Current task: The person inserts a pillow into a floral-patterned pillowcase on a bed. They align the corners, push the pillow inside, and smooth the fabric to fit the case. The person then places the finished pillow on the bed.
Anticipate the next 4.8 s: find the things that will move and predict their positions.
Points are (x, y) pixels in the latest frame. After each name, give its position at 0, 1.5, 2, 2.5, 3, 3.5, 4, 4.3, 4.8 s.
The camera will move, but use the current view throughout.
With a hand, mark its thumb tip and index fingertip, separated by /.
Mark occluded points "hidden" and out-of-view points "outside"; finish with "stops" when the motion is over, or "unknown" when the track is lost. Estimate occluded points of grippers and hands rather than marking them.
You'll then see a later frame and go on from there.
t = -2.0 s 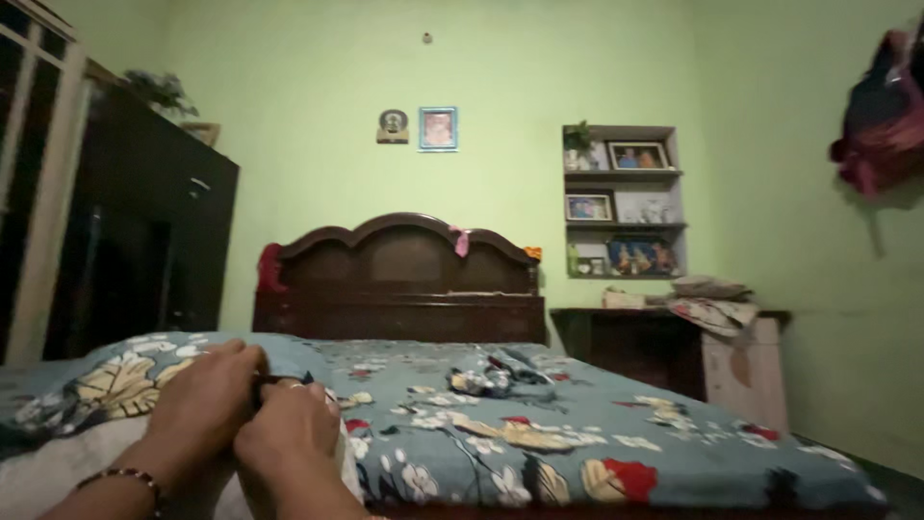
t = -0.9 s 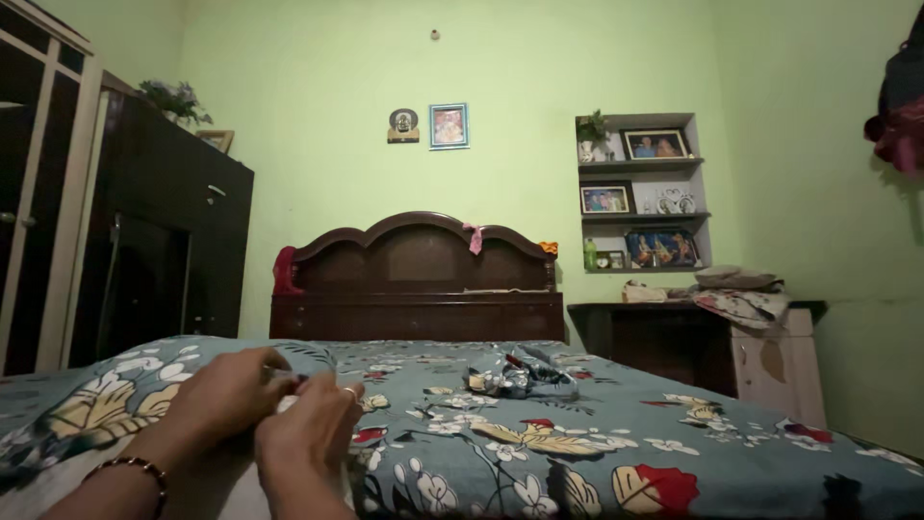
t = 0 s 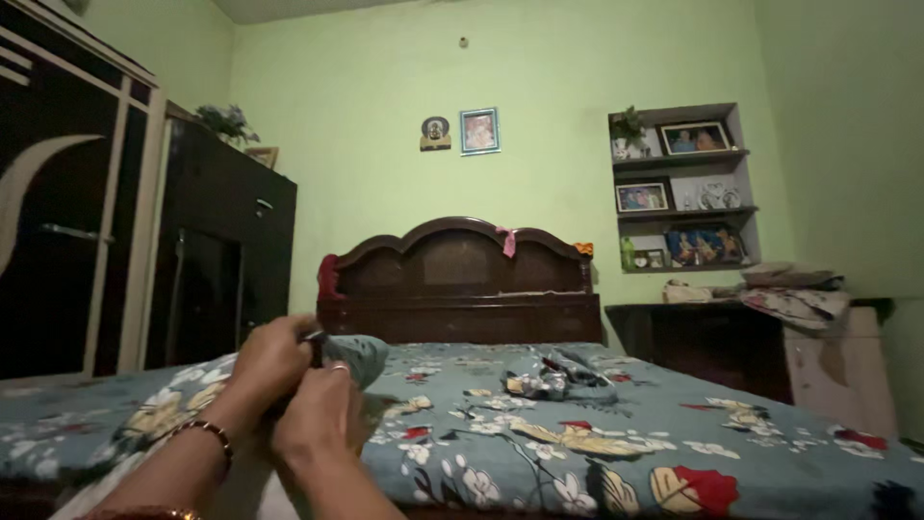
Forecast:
white pillow: (245, 484) (267, 484) (190, 450) (195, 431) (200, 432) (305, 415) (249, 415) (363, 392) (351, 399)
blue floral pillowcase: (209, 390) (242, 383) (255, 381) (235, 375) (223, 381) (309, 362) (297, 356) (334, 350) (332, 348)
left hand: (305, 341)/(316, 321) (346, 442)/(347, 409) (348, 469)/(367, 431) (316, 390)/(316, 382) (304, 377)/(311, 368) (304, 407)/(300, 362) (359, 417)/(340, 373) (287, 393)/(280, 371) (253, 368)/(234, 395)
right hand: (306, 367)/(313, 374) (372, 392)/(370, 386) (376, 390)/(371, 400) (351, 393)/(350, 390) (304, 445)/(354, 391) (369, 406)/(382, 377) (383, 399)/(388, 385) (276, 471)/(290, 393) (269, 437)/(282, 405)

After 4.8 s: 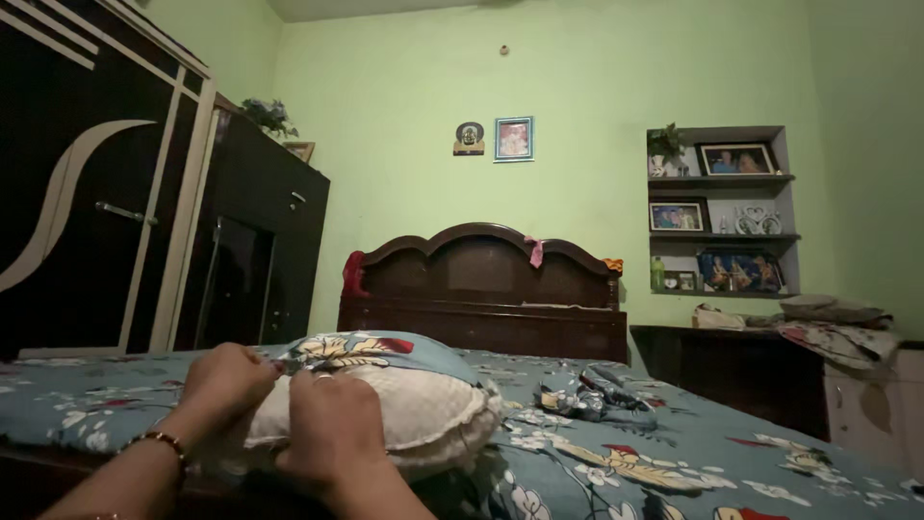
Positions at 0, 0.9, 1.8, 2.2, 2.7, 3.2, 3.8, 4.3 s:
white pillow: (378, 407) (363, 388) (417, 415) (408, 418) (399, 375) (360, 358) (341, 351) (286, 354)
blue floral pillowcase: (361, 351) (377, 330) (376, 356) (374, 357) (341, 346) (248, 360) (318, 400) (396, 377)
left hand: (278, 367)/(257, 393) (301, 326)/(303, 367) (286, 378)/(265, 388) (381, 400)/(378, 383) (383, 408)/(410, 354) (353, 397)/(373, 369) (325, 410)/(331, 410) (259, 436)/(250, 452)
right hand: (291, 446)/(306, 411) (371, 382)/(390, 350) (324, 452)/(334, 395) (383, 462)/(375, 411) (437, 399)/(439, 383) (391, 471)/(378, 437) (373, 433)/(367, 397) (292, 420)/(280, 386)

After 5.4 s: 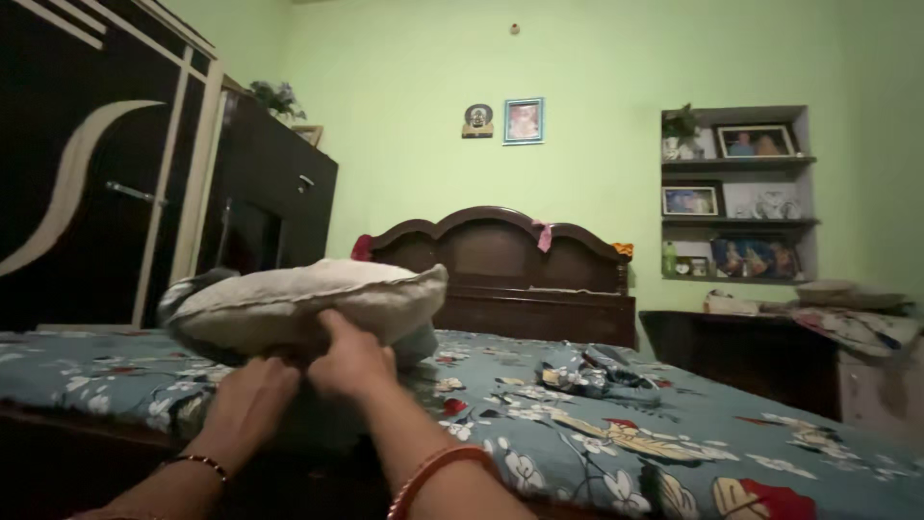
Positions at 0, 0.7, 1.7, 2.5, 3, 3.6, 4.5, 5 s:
white pillow: (303, 308) (278, 332) (292, 306) (277, 329) (267, 342) (247, 356) (243, 352) (257, 350)
blue floral pillowcase: (303, 361) (378, 351) (319, 369) (358, 393) (341, 311) (326, 316) (324, 320) (331, 317)
left hand: (287, 388)/(283, 393) (297, 398)/(287, 401) (318, 369)/(317, 359) (378, 360)/(399, 304) (333, 380)/(368, 345) (336, 409)/(363, 384) (342, 386)/(350, 383) (343, 404)/(352, 353)
right hand: (317, 365)/(321, 310) (289, 391)/(290, 343) (356, 386)/(349, 343) (391, 393)/(392, 388) (392, 406)/(374, 378) (378, 420)/(372, 389) (373, 424)/(365, 374) (375, 423)/(371, 392)

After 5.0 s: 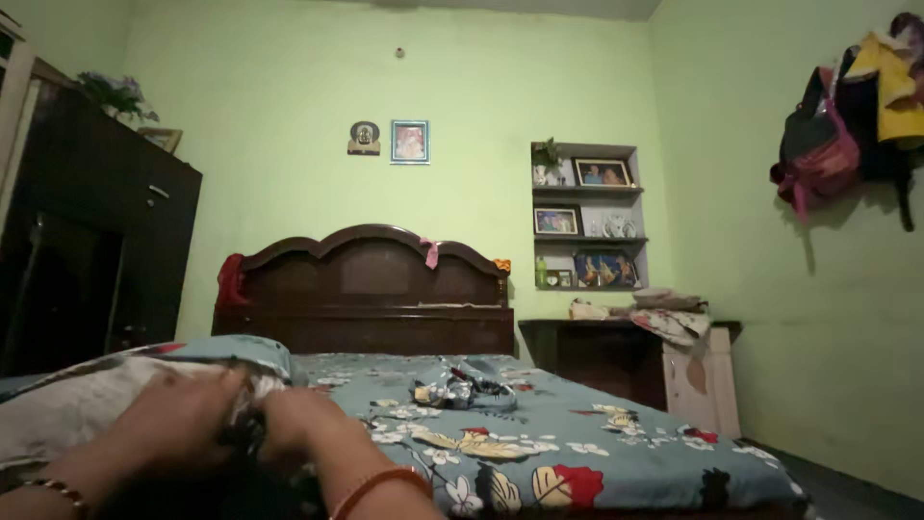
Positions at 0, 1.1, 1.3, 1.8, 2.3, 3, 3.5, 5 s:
white pillow: (115, 402) (88, 423) (88, 423) (148, 398) (123, 397) (168, 395) stops
blue floral pillowcase: (209, 354) (202, 355) (196, 360) (208, 348) (189, 344) (188, 360) (193, 362) (198, 368)
left hand: (228, 446)/(236, 389) (242, 415)/(233, 417) (236, 423)/(217, 420) (260, 422)/(247, 416) (234, 415)/(203, 413) (178, 457)/(165, 450) (157, 466)/(151, 448) (84, 432)/(74, 443)
right hand: (266, 459)/(259, 428) (244, 389)/(252, 406) (265, 393)/(276, 407) (261, 380)/(268, 385) (247, 381)/(267, 358) (247, 477)/(234, 402) (174, 497)/(152, 433) (145, 430)/(160, 430)

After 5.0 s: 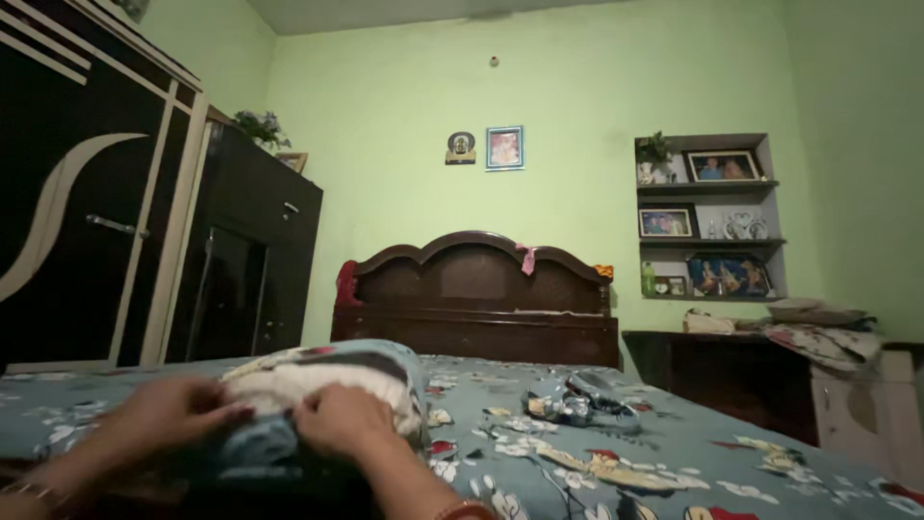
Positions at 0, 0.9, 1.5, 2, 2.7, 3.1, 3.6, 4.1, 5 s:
white pillow: (310, 387) (237, 402) (261, 396) (263, 398) (249, 409) (307, 408) (328, 418) (347, 426) hidden
blue floral pillowcase: (332, 360) (300, 366) (301, 367) (311, 367) (301, 380) (313, 370) (338, 381) stops
left hand: (246, 410)/(238, 418) (348, 427)/(352, 385) (362, 474)/(372, 374) (371, 450)/(369, 399) (356, 432)/(348, 432) (330, 439)/(340, 391) (273, 387)/(283, 385) (256, 377)/(257, 371) (254, 438)/(295, 380)
right hand: (292, 414)/(302, 415) (369, 380)/(369, 377) (387, 365)/(394, 357) (392, 362)/(392, 354) (351, 374)/(362, 382) (346, 388)/(360, 392) (271, 410)/(271, 395) (246, 490)/(266, 421) (320, 440)/(325, 428)

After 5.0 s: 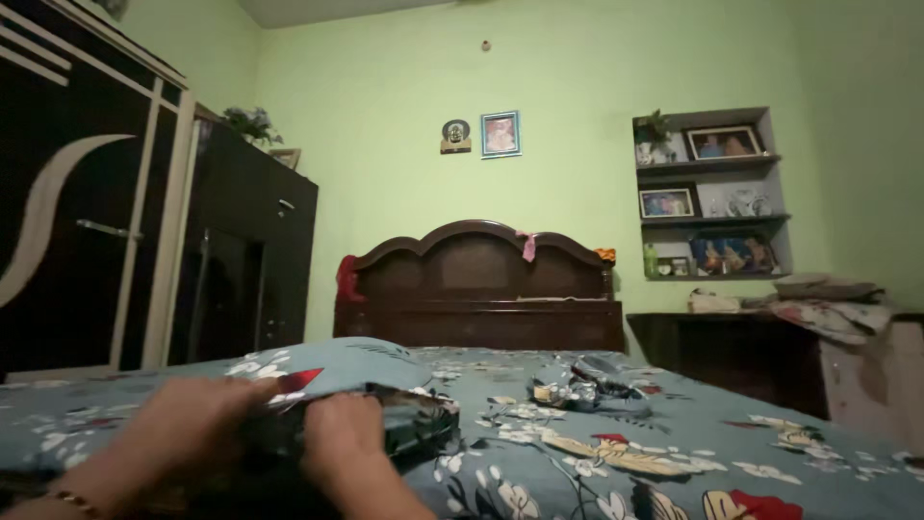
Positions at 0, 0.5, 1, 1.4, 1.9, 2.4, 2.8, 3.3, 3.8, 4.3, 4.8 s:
blue floral pillowcase: (325, 383) (299, 382) (322, 388) (288, 386) (295, 391) (285, 402) (273, 410) (280, 404) (274, 402) (294, 406) (308, 413)
left hand: (239, 448)/(284, 381) (184, 397)/(207, 367) (266, 428)/(272, 400) (349, 448)/(361, 384) (378, 424)/(390, 368) (381, 395)/(383, 372) (387, 452)/(404, 415) (275, 425)/(296, 391) (325, 433)/(333, 423) (279, 460)/(286, 412) (218, 495)/(214, 417)
right hand: (314, 446)/(318, 433) (290, 426)/(275, 400) (304, 468)/(292, 429) (383, 419)/(383, 405) (417, 389)/(420, 381) (381, 411)/(385, 417) (397, 471)/(407, 443) (317, 494)/(324, 410) (331, 429)/(327, 399) (339, 453)/(334, 391) (240, 509)/(227, 399)

